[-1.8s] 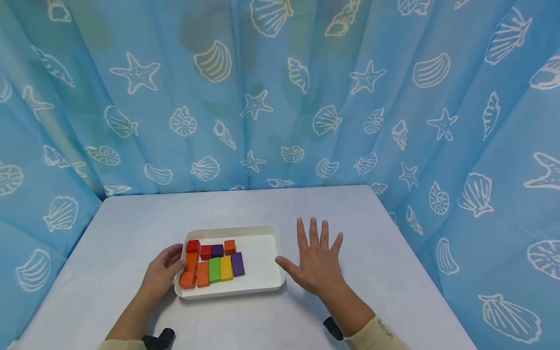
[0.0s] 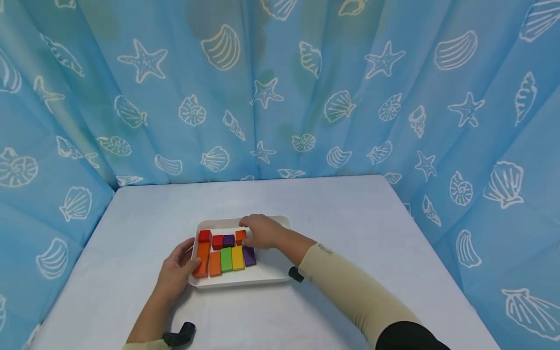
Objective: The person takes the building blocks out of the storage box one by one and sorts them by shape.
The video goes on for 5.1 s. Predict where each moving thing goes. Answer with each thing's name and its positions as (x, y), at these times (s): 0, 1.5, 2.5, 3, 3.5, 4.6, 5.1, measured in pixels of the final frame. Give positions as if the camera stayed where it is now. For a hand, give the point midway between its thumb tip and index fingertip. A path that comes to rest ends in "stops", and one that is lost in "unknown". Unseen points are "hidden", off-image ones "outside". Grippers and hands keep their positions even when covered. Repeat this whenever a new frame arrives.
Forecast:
orange cube: (241, 237) (276, 221) (299, 225) stops
right hand: (246, 233) (280, 220) (303, 226) (303, 225) (303, 226) (241, 220) (234, 239)

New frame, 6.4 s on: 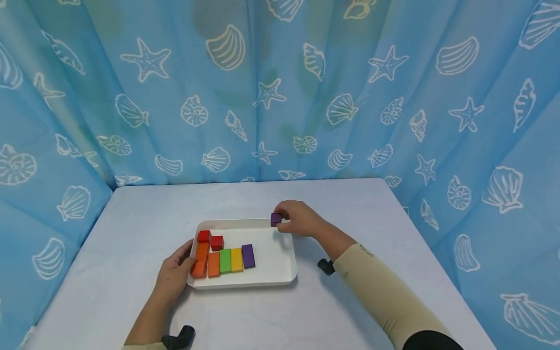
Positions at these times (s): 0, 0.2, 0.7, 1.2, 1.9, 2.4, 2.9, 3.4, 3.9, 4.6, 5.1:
purple cube: (276, 220) (301, 217) (313, 227) stops
red cube: (217, 243) (217, 243) (217, 243) (217, 243) (217, 243) (217, 243) (217, 243) (213, 240) (232, 231) (315, 218) (327, 226)
right hand: (280, 220) (303, 219) (315, 226) (317, 228) (314, 225) (280, 221) (232, 232) (220, 247) (235, 232) (315, 219) (328, 228)

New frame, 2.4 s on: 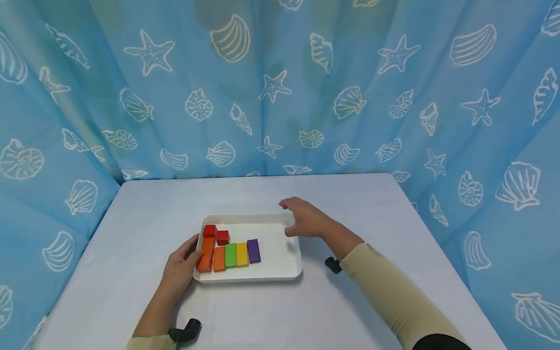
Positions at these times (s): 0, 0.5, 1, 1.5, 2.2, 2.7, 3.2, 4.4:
red cube: (223, 237) (223, 237) (219, 235) (237, 226) (320, 214) (333, 222) stops
right hand: (286, 216) (237, 227) (225, 242) (240, 227) (321, 215) (334, 223) (333, 226) (265, 229)

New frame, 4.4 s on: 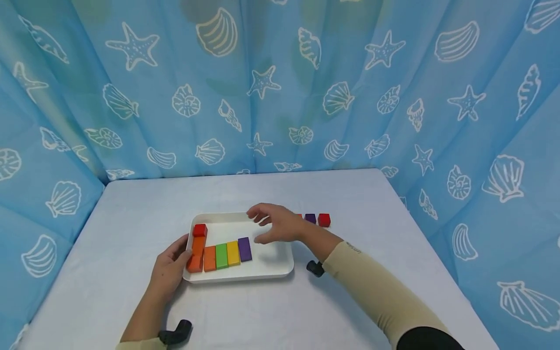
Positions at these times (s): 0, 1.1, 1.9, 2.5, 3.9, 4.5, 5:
light orange cube: (194, 263) (193, 263) (249, 227) (295, 219) (338, 220) stops
right hand: (256, 226) (203, 265) (252, 228) (295, 220) (338, 219) (321, 197) (258, 186)

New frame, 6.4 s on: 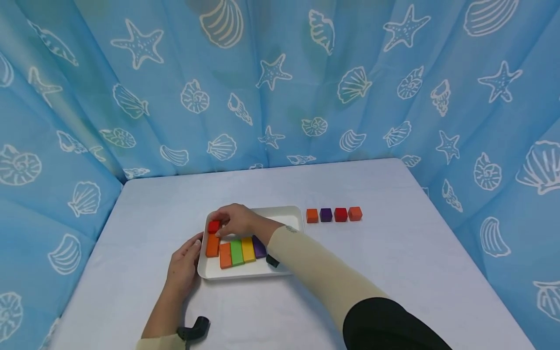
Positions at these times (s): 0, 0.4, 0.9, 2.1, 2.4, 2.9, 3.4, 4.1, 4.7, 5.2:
red cube: (213, 227) (216, 225) (233, 220) (368, 203) (372, 211) stops
right hand: (220, 226) (223, 223) (242, 218) (369, 203) (373, 211) (371, 212) (354, 199) (268, 231) (265, 245) (267, 244)

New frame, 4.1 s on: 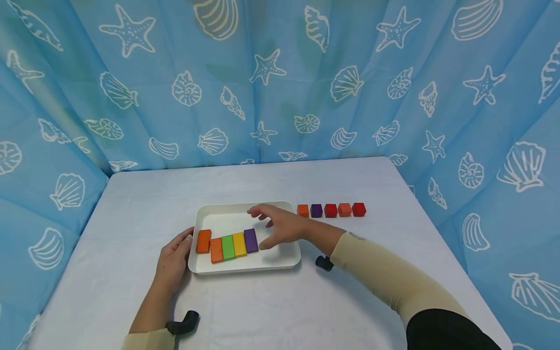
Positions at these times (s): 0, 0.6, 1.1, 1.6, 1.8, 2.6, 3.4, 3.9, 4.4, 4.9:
purple rectangular block: (251, 240) (251, 241) (254, 239) (256, 234) (259, 231) (287, 224) (308, 238) (306, 242) stops
right hand: (259, 226) (256, 240) (258, 239) (259, 235) (262, 232) (289, 225) (309, 236) (308, 241) stops

